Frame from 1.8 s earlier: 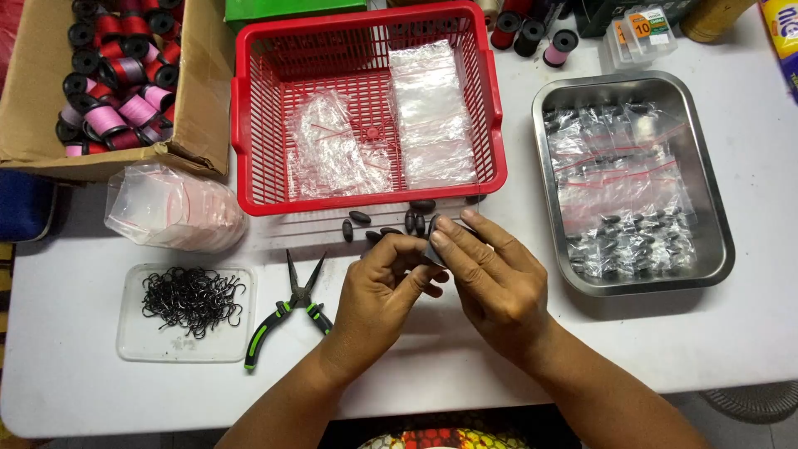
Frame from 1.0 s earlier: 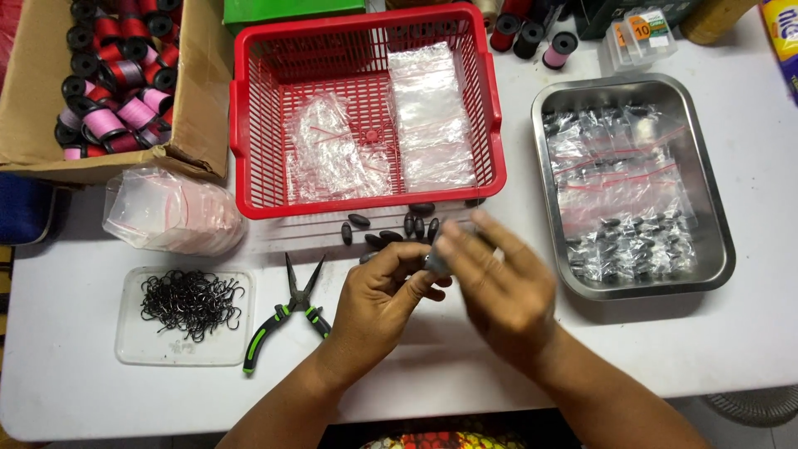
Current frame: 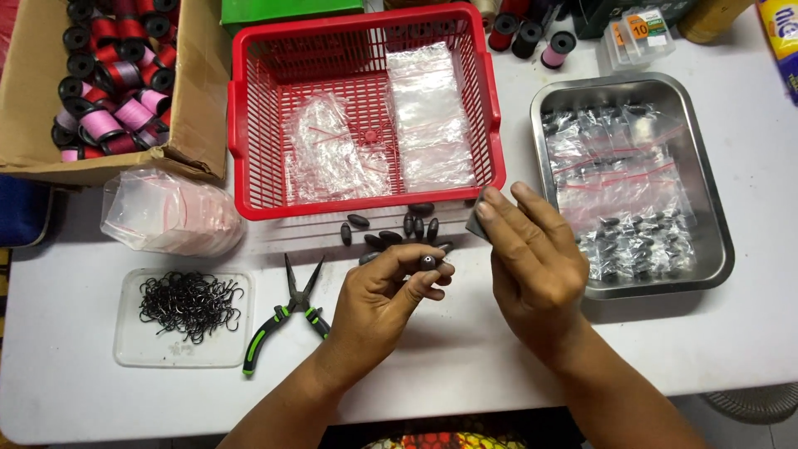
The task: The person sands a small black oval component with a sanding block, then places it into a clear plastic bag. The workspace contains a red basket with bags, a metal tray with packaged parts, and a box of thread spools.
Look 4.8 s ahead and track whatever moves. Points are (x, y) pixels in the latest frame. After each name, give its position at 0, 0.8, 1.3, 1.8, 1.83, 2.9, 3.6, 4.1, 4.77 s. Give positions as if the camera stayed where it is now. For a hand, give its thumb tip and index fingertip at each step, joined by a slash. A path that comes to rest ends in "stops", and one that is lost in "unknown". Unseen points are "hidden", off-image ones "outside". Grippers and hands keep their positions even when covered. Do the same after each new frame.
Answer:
small gray sanding pad: (480, 217) (431, 270) (451, 240) (436, 258) (444, 250) (429, 267) (427, 264) (433, 255) (447, 245)
left hand: (433, 275)/(444, 255) (437, 278)/(437, 258) (429, 272)/(442, 250) (428, 272)/(443, 251) (427, 273)/(443, 251) (431, 264)/(451, 242) (431, 271)/(428, 263) (433, 276)/(432, 263) (431, 275)/(442, 258)
right hand: (497, 230)/(482, 209) (448, 283)/(429, 261) (464, 250)/(448, 231) (457, 277)/(434, 254) (455, 279)/(434, 257) (428, 280)/(418, 258) (451, 275)/(425, 255) (463, 263)/(440, 242) (462, 264)/(442, 243)

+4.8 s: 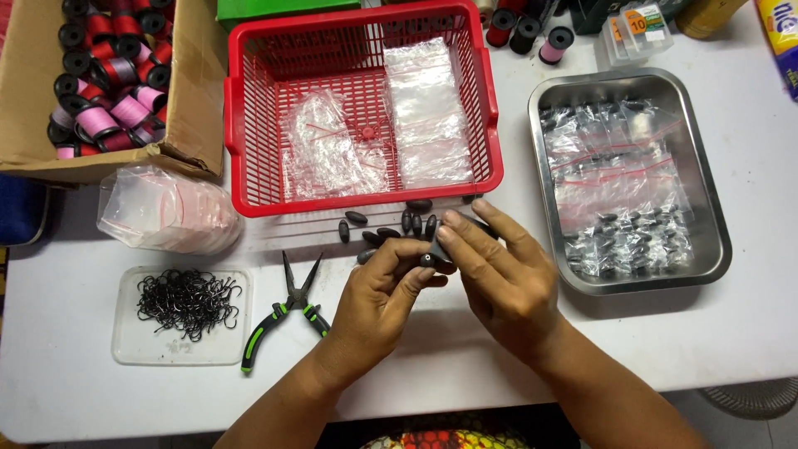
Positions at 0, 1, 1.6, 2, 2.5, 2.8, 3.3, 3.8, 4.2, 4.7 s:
small black oval sinker: (426, 259) (416, 248) (414, 242) (400, 240) (421, 207) (404, 200) (416, 209) (424, 214) hidden hidden
small gray sanding pad: (444, 242) (460, 238) (471, 221) (485, 197) (465, 172) (459, 185) (465, 187) (459, 196) (423, 236) (425, 239)
left hand: (428, 271)/(439, 255) (421, 262)/(424, 236) (410, 249)/(405, 243) (409, 247)/(409, 226) (435, 214)/(424, 194) (403, 207)/(415, 195) (423, 219)/(422, 200) (435, 225)/(432, 203) (437, 231)/(428, 217) (439, 235)/(435, 224)
right hand: (459, 260)/(439, 240) (479, 250)/(459, 230) (491, 232)/(470, 211) (501, 211)/(480, 188) (484, 186)/(464, 156) (474, 199)/(452, 173) (477, 200)/(463, 171) (473, 209)/(452, 182) (435, 245)/(413, 227) (443, 246)/(417, 228)

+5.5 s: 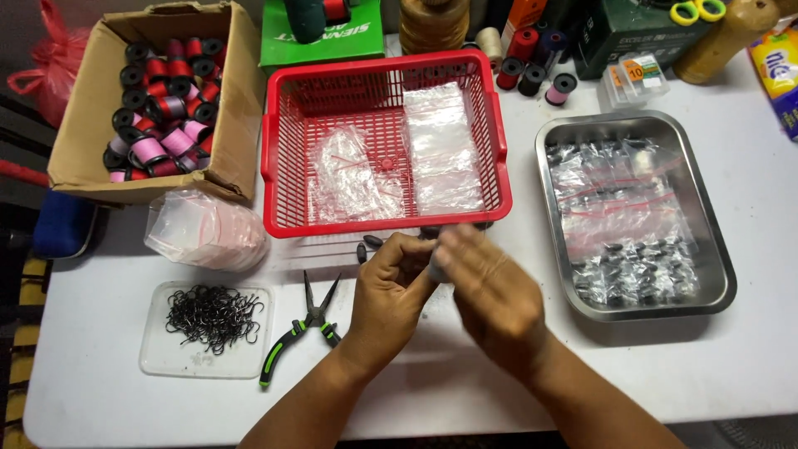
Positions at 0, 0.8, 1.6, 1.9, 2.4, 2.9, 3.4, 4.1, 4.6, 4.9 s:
small gray sanding pad: (438, 263) (448, 249) (439, 268) (445, 262) (451, 257) (449, 258) (438, 259) (458, 246) (459, 247) (454, 253)
left hand: (450, 261)/(446, 250) (449, 271)/(442, 261) (443, 258)/(449, 242) (442, 258)/(450, 242) (443, 270)/(453, 248) (453, 275)/(456, 257) (447, 269)/(449, 250) (449, 272)/(452, 254) (450, 270)/(459, 251) (449, 270)/(462, 254)
right hand: (458, 270)/(434, 254) (466, 262)/(451, 236) (457, 275)/(433, 260) (462, 270)/(438, 256) (467, 273)/(459, 251) (462, 279)/(454, 253) (457, 274)/(445, 248) (477, 254)/(455, 236) (476, 260)/(458, 242) (473, 266)/(454, 245)

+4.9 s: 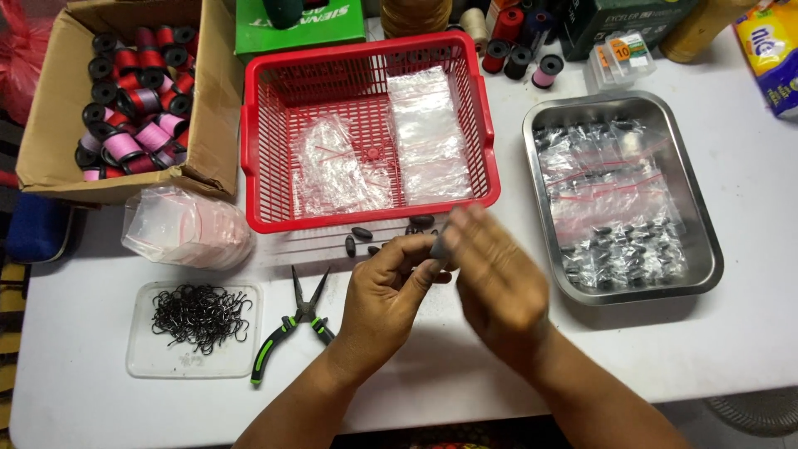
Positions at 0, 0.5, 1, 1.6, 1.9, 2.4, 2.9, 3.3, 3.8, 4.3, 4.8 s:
small gray sanding pad: (443, 243) (449, 236) (441, 245) (423, 259) (424, 260) (421, 261) (421, 263) (430, 262) (426, 264) (428, 259) (426, 267)
right hand: (463, 256)/(442, 235) (464, 253)/(454, 226) (464, 268)/(447, 237) (433, 285)/(422, 265) (431, 287)/(423, 269) (429, 285)/(419, 269) (434, 288)/(422, 271) (451, 283)/(437, 257) (451, 292)/(431, 265) (447, 282)/(434, 261) (448, 294)/(433, 270)

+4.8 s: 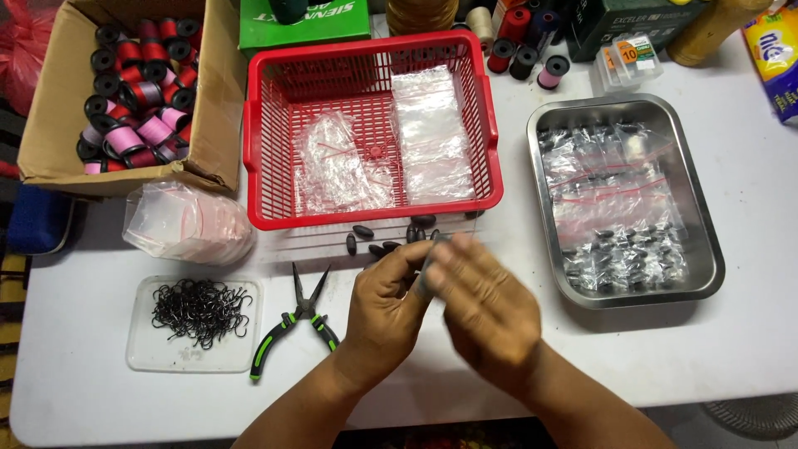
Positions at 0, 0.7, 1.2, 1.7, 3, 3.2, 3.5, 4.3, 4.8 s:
small gray sanding pad: (426, 269) (430, 265) (441, 248) (433, 258) (453, 243) (455, 238) (449, 248) (425, 268) (426, 271)
left hand: (436, 274)/(449, 250) (439, 273)/(441, 241) (440, 270)/(445, 251) (439, 270)/(448, 249) (434, 271)/(443, 250) (432, 271)/(444, 251) (430, 272)/(446, 250) (436, 276)/(432, 247) (440, 278)/(437, 259)
right hand: (448, 297)/(433, 273) (453, 285)/(436, 265) (454, 266)/(445, 242) (448, 275)/(437, 257) (474, 275)/(458, 246) (475, 265)/(459, 238) (467, 273)/(452, 249) (445, 307)/(428, 279) (446, 302)/(431, 279)

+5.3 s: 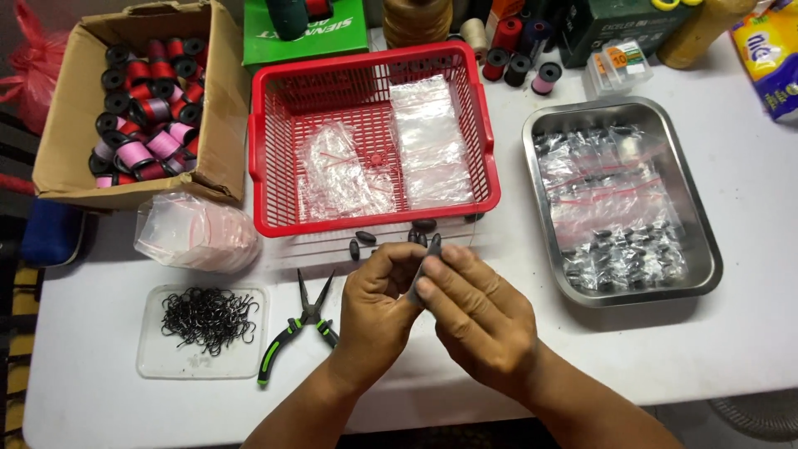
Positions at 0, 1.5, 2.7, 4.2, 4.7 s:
small gray sanding pad: (424, 268) (430, 271) (447, 256) (436, 272) (434, 277)
right hand: (437, 304)/(423, 284) (449, 299)/(434, 276) (464, 282)/(449, 257) (458, 294)/(440, 275) (454, 296)/(443, 275)

